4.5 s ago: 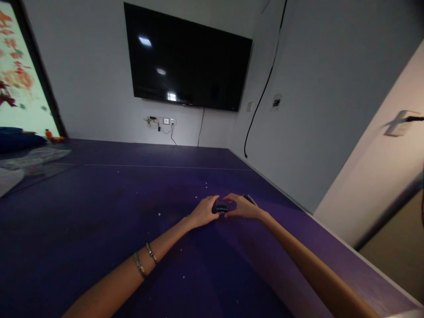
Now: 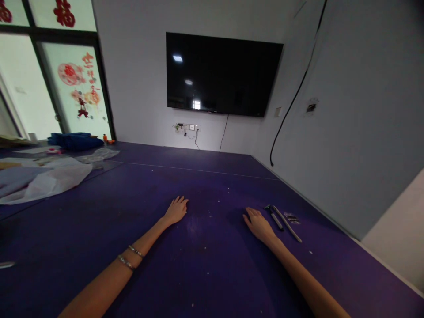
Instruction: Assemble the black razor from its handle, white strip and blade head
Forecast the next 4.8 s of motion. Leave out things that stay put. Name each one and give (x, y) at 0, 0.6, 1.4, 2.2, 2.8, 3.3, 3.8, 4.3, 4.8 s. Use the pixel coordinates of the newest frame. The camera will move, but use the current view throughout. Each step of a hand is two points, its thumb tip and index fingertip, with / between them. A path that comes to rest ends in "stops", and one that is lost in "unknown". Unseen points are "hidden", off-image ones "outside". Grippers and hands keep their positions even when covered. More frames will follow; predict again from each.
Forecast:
black and silver razor handle: (275, 218) (272, 214) (273, 215) (225, 197) (209, 202) (206, 204) stops
long white strip: (287, 223) (287, 223) (287, 223) (287, 223) (287, 223) (287, 223) (287, 223) (285, 222) (268, 218)
left hand: (185, 206)/(187, 201) (185, 206)/(187, 201) (191, 203)/(191, 198) (228, 195)/(227, 205) (211, 198)/(208, 203) (206, 201)/(205, 204) (209, 200)/(204, 204) (209, 207)/(204, 205) (209, 207)/(203, 209)
right hand: (246, 215)/(246, 209) (276, 218)/(276, 219) (275, 218)/(273, 219) (228, 203)/(226, 205) (238, 209)/(237, 207) (257, 216)/(259, 226) unknown

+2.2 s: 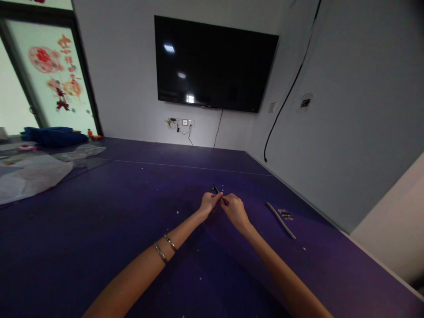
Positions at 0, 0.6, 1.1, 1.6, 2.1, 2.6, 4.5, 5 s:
black and silver razor handle: (219, 195) (203, 200) (199, 203) stops
long white strip: (281, 220) (281, 220) (281, 220) (281, 220) (280, 220) (263, 217) (207, 204) (207, 204)
left hand: (222, 193)/(221, 203) (205, 195)/(202, 202) (200, 199)/(198, 202) (203, 198)/(197, 202) (203, 205)/(198, 204) (203, 205)/(196, 208) (192, 195)/(192, 201) (192, 196)/(192, 202)
right hand: (222, 201)/(220, 203) (232, 207)/(231, 205) (252, 213)/(253, 223) unknown

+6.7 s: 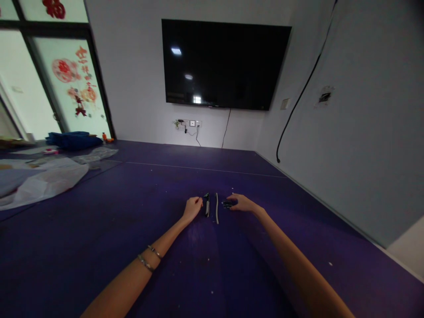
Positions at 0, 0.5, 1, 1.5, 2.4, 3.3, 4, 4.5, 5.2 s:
black and silver razor handle: (207, 206) (207, 206) (207, 206) (207, 206) (207, 206) (208, 204) (199, 203) (196, 205) (197, 206)
left hand: (201, 199)/(202, 207) (201, 199)/(202, 207) (196, 197)/(197, 198) (196, 202)/(194, 196) (194, 201)/(193, 194) (211, 202)/(208, 201) (202, 196)/(203, 200) (200, 196)/(201, 201) (199, 198)/(200, 204)
right hand: (231, 208)/(225, 200) (232, 209)/(226, 199) (239, 206)/(238, 197) (241, 212)/(242, 204) stops

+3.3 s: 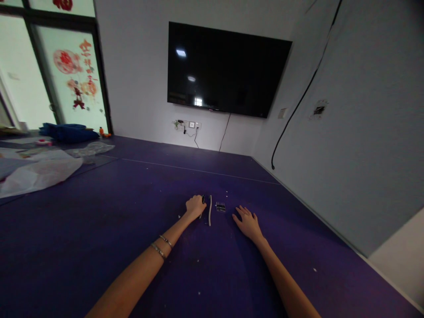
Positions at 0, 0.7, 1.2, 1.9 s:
black and silver razor handle: (202, 206) (193, 204) (189, 206) (191, 207)
left hand: (204, 204)/(202, 203) (196, 198)/(197, 201) (194, 197)/(195, 203) (193, 199)/(194, 205)

